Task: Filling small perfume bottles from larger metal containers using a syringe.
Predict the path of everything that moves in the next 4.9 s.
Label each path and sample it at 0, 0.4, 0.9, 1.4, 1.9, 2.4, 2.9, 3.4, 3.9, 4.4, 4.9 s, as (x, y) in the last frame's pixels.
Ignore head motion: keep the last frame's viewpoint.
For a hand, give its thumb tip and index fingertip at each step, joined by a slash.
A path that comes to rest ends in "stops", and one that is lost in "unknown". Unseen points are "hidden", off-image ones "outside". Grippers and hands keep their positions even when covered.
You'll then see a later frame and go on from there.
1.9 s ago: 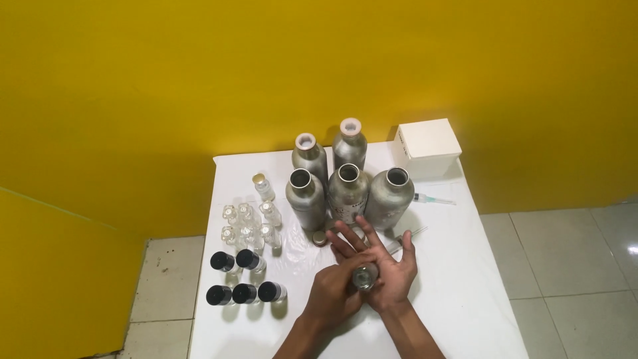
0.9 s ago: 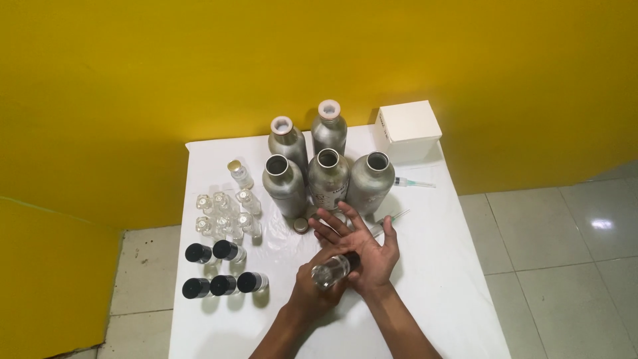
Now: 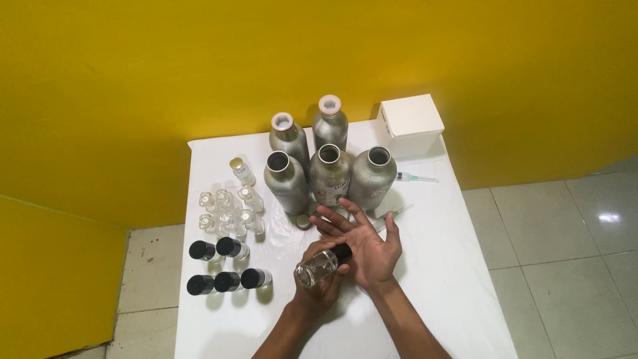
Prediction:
glass perfume bottle with black cap: (323, 264) (322, 268) (328, 266) (341, 247) (341, 254) (334, 261) (333, 271) (329, 276) (335, 253) (336, 257) (323, 259)
left hand: (350, 265)/(338, 243) (348, 267)/(334, 243) (354, 266)/(341, 241) (363, 259)/(350, 273) (363, 260)/(355, 244) (358, 264)/(349, 243) (357, 270)/(346, 247) (352, 271)/(341, 249) (357, 254)/(355, 246) (358, 258)/(349, 237) (346, 260)/(340, 238)
right hand: (389, 212)/(339, 198) (390, 210)/(343, 196) (390, 209)/(342, 194) (389, 216)/(328, 208) (387, 214)/(328, 204) (386, 214)/(333, 204) (389, 212)/(338, 199) (386, 215)/(335, 204) (386, 211)/(333, 200) (382, 213)/(327, 203) (380, 214)/(332, 206)

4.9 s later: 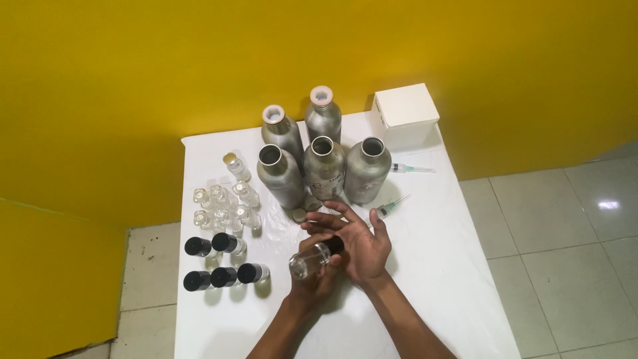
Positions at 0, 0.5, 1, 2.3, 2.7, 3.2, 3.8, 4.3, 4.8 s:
glass perfume bottle with black cap: (316, 257) (319, 280) (313, 268) (330, 242) (339, 252) (339, 240) (337, 250) (326, 266) (332, 264)
left hand: (339, 258)/(332, 236) (341, 281)/(329, 254) (335, 271)/(328, 247) (342, 252)/(327, 238) (354, 259)/(341, 234) (353, 251)/(348, 223) (354, 255)/(344, 233) (348, 265)/(339, 245) (352, 266)/(341, 241)
right hand: (373, 211)/(324, 204) (380, 207)/(332, 200) (377, 212)/(327, 205) (374, 211)/(341, 199) (357, 212)/(335, 201) (352, 209)/(337, 198) (373, 207)/(333, 201) (383, 205)/(330, 197) (385, 206)/(334, 197)

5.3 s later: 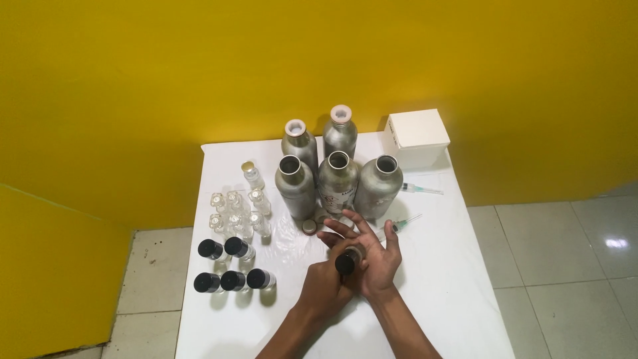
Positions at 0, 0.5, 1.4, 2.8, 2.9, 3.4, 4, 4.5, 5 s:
glass perfume bottle with black cap: (350, 259) (351, 260) (347, 261) (344, 270) (352, 255) (353, 259) (346, 262) (337, 280) (333, 284)
left hand: (362, 267)/(356, 240) (364, 267)/(357, 242) (365, 265)/(356, 247) (365, 266)/(356, 249) (362, 256)/(359, 234) (364, 261)/(358, 241) (359, 258)/(358, 236) (361, 274)/(352, 250) (358, 279)/(352, 253)
right hand: (391, 222)/(343, 209) (397, 225)/(345, 212) (396, 222)/(342, 208) (390, 216)/(343, 206) (394, 217)/(343, 208) (401, 218)/(344, 208) stops

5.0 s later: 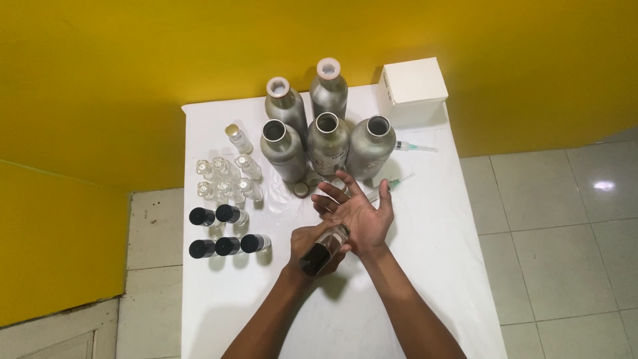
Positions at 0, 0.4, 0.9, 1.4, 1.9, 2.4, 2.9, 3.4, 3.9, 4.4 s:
glass perfume bottle with black cap: (324, 250) (342, 225) (338, 225) (296, 219) (266, 208) (257, 209) stops
metal bottle with white stopper: (328, 92) (328, 92) (328, 92) (328, 92) (328, 92) (328, 92) (328, 92) (328, 92) (335, 93) (351, 92)
left hand: (349, 244)/(342, 220) (354, 231)/(345, 200) (339, 240)/(336, 213) (294, 232)/(292, 209) (262, 218)/(259, 200) (249, 223)/(250, 195) (320, 178)/(324, 191) (333, 186)/(331, 209) (325, 186)/(323, 210) (322, 183)/(322, 206)
right hand: (391, 182)/(339, 172) (382, 181)/(336, 172) (340, 191)/(331, 176) (364, 193)/(340, 177) (351, 200)/(342, 195) (351, 199)/(343, 198) (389, 193)/(378, 194) (401, 87)/(399, 90) (329, 86)/(344, 75) (350, 81)/(364, 75)

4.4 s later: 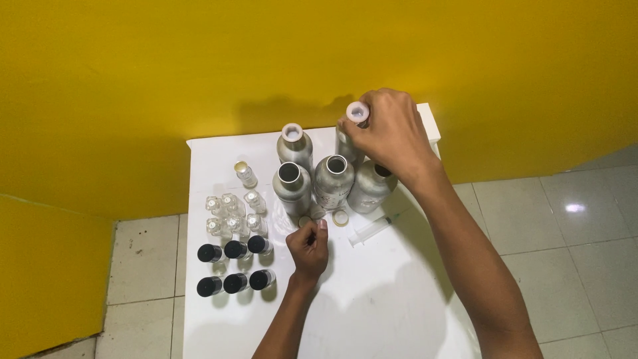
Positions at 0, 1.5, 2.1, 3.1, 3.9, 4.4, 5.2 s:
metal bottle with white stopper: (351, 135) hidden hidden hidden (335, 134) stops
left hand: (320, 219)/(319, 242) (320, 218)/(319, 243) (323, 221)/(318, 243) (322, 222)/(317, 243) (320, 218)/(320, 241) (326, 215)/(337, 229) (332, 222)/(342, 238)
right hand: (350, 124)/(363, 118) (277, 138)/(302, 128) (275, 131)/(301, 130) (271, 126)/(293, 108) (362, 243)/(351, 236) (356, 239)/(348, 235) (353, 239)/(346, 233)

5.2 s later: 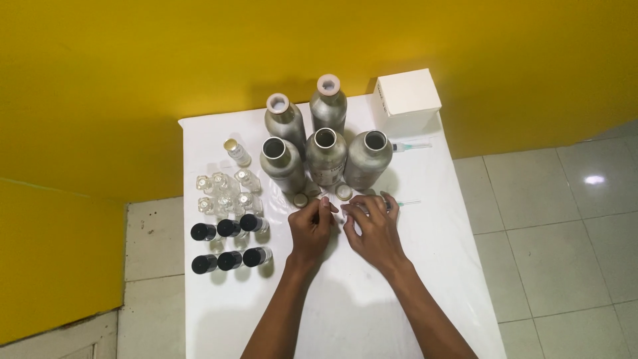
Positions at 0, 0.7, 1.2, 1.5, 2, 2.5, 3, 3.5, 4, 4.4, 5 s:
clear glass perfume bottle with clear cap: (207, 206) (207, 206) (207, 206) (202, 208) (186, 208) (201, 211) (318, 205) stops
left hand: (325, 198)/(337, 214) (188, 220)/(189, 224) (211, 216)/(193, 214) (211, 216)/(199, 226) (192, 216)/(172, 226) (192, 224)/(192, 199) (309, 197)/(322, 197) (300, 196)/(331, 217) (309, 195)/(331, 224) (298, 196)/(331, 225) (345, 213)/(338, 222)

